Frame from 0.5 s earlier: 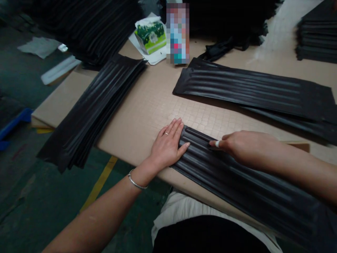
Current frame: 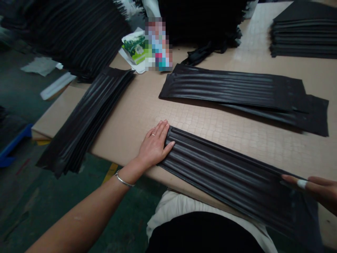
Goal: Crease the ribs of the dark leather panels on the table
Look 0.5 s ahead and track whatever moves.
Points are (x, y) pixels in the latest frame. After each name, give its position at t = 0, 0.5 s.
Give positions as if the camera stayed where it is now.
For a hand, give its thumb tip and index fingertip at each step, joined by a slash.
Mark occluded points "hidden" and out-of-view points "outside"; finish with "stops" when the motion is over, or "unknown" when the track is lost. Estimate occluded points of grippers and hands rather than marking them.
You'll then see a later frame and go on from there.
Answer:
wooden creasing stick: (239, 153) (242, 168)
left hand: (174, 143)/(170, 125) (168, 135)/(171, 125)

